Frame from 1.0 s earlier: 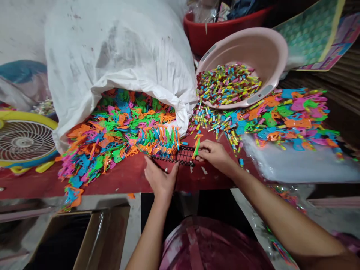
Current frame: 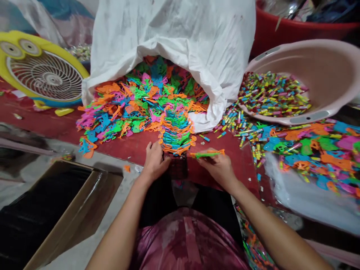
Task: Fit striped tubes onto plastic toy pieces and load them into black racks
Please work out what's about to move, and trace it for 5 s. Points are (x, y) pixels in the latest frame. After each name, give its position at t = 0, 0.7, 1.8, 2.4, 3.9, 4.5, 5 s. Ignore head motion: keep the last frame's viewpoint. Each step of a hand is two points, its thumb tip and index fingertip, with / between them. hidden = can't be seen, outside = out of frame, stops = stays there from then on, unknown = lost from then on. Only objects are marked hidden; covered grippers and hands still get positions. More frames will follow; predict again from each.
black rack loaded with toy pieces: (177, 140) (176, 141) (175, 137) (174, 137) (172, 136) (173, 132) (171, 136)
green and orange toy piece with tube: (207, 154) (201, 162) (173, 149) (172, 150) (172, 149) (175, 149) (176, 153)
left hand: (168, 156)/(171, 148) (155, 158)/(158, 149) (182, 156)/(180, 151) (181, 157)/(179, 153) (186, 155)/(182, 152) (190, 152)/(188, 147) (188, 154)/(187, 147)
right hand: (199, 159)/(198, 158) (188, 163)/(184, 158) (191, 160)/(187, 157) (192, 160)/(188, 157) (184, 157)/(183, 158) (181, 154)/(183, 157) (182, 158)/(182, 161)

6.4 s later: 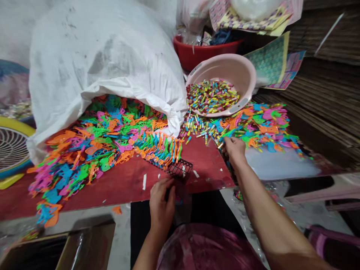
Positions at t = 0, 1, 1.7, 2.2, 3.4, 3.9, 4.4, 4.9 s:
blue and green toy piece with tube: (224, 140) (157, 182) (165, 169) (168, 166) (160, 167) stops
orange and pink toy piece with tube: hidden hidden hidden hidden (245, 118) (227, 125) (179, 180) (191, 167)
left hand: (173, 188)/(175, 181) (161, 187)/(161, 183) (167, 176)/(168, 176) (171, 174)/(170, 176) (171, 174)/(161, 177) (169, 187)/(163, 183) (175, 186)/(176, 177) (179, 186)/(177, 176)
right hand: (224, 136)/(223, 144) (183, 178)/(176, 174) (188, 173)/(182, 171) (188, 173)/(182, 171) (241, 126)/(237, 120) (228, 134)/(225, 136) (191, 179)/(183, 173) (185, 172)/(182, 171)

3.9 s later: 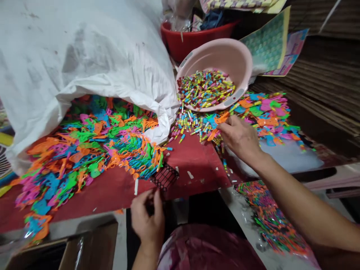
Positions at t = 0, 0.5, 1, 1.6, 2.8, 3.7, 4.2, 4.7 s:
black rack loaded with toy pieces: (147, 162) (147, 162) (147, 162) (152, 159) (163, 175) (155, 152) (159, 156) (153, 159)
orange and pink toy piece with tube: (220, 121) (167, 186) (182, 170) (174, 163) (168, 150) (167, 153) (165, 153) (164, 161)
left hand: (159, 193)/(152, 189) (165, 192)/(165, 182) (170, 192)/(167, 181) (160, 190)/(162, 184) (164, 158)/(161, 155) (162, 161)/(160, 160) (161, 160)/(160, 162) (152, 187)/(136, 183)
right hand: (221, 131)/(218, 134) (179, 186)/(170, 180) (175, 176)/(173, 175) (168, 166)/(165, 165) (164, 163)/(163, 162) stops

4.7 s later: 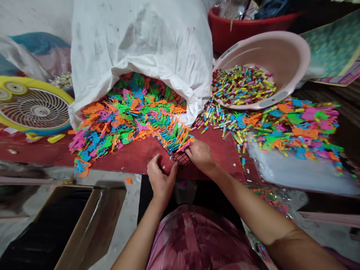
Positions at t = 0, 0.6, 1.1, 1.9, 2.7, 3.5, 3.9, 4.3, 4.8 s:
black rack loaded with toy pieces: (173, 142) (161, 138) (154, 139) (159, 138) (163, 134) (168, 134) stops
orange and pink toy piece with tube: (186, 145) (189, 150) (168, 155) (154, 154) (152, 154) (155, 154) (154, 155) (156, 156) (163, 148)
left hand: (174, 162)/(161, 155) (156, 153)/(156, 150) (142, 159)/(142, 156) (163, 157)/(162, 157) (167, 155)/(165, 159) (169, 154)/(167, 156) (169, 154)/(165, 156) (170, 155)/(167, 159) (167, 150)/(165, 145)
right hand: (184, 147)/(184, 145) (180, 152)/(178, 153) (168, 158)/(174, 161) (178, 168)/(174, 165) (178, 168)/(173, 165) (177, 170)/(173, 164) (178, 171)/(172, 163) (178, 169)/(173, 162) (172, 158)/(169, 154)

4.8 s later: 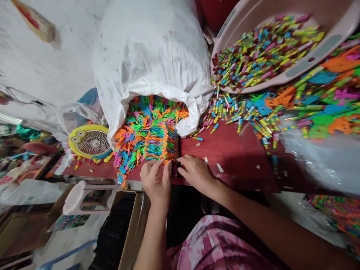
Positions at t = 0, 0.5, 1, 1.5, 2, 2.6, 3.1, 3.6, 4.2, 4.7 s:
black rack loaded with toy pieces: (166, 146) (166, 143) (164, 147) (185, 145) (185, 145) (185, 145) (185, 145) (185, 145) (187, 146) (188, 154)
green and orange toy piece with tube: hidden hidden hidden hidden (348, 112) (330, 118) (239, 162) (212, 183) (226, 151) (240, 149)
left hand: (168, 163)/(165, 159) (168, 157)/(166, 159) (169, 161)/(162, 156) (143, 168)/(141, 164) (169, 167)/(164, 164) (204, 175)/(206, 167) (219, 179)/(214, 162) (210, 186)/(217, 178) (176, 151)/(166, 141) (181, 165)/(174, 159)
right hand: (180, 168)/(177, 164) (177, 163)/(177, 163) (178, 165)/(176, 162) (209, 161)/(205, 158) (337, 121)/(342, 116) (311, 123)/(350, 109) (233, 162)/(241, 154) (211, 187)/(202, 179) (223, 161)/(231, 169) (227, 162)/(234, 167)

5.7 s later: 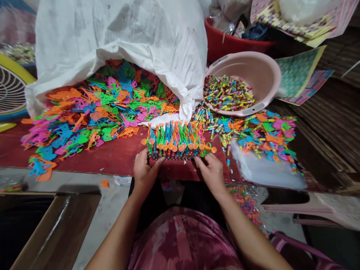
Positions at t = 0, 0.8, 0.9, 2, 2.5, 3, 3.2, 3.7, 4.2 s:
black rack loaded with toy pieces: (175, 148) (174, 147) (175, 146) (175, 147) (173, 147) (161, 143) (160, 142) (170, 141) (170, 141)
green and orange toy piece with tube: (205, 150) (204, 152) (202, 152) (198, 146) hidden hidden hidden hidden hidden
blue and orange toy piece with tube: hidden hidden hidden hidden hidden (249, 140) (247, 142) (215, 153) (207, 160)
left hand: (162, 157)/(155, 152) (161, 158)/(156, 153) (161, 157)/(156, 153) (156, 157)/(155, 156) (156, 157)/(151, 155) (147, 153)/(140, 153) (147, 152)/(138, 148) (192, 165)/(200, 171) (205, 176)/(203, 174)
right hand: (197, 158)/(202, 167) (196, 159)/(200, 169) (196, 159)/(200, 169) (195, 156)/(196, 161) (222, 154)/(217, 151) (253, 142)/(251, 140) (250, 143)/(248, 140) (221, 159)/(215, 159) (206, 170)/(204, 169)

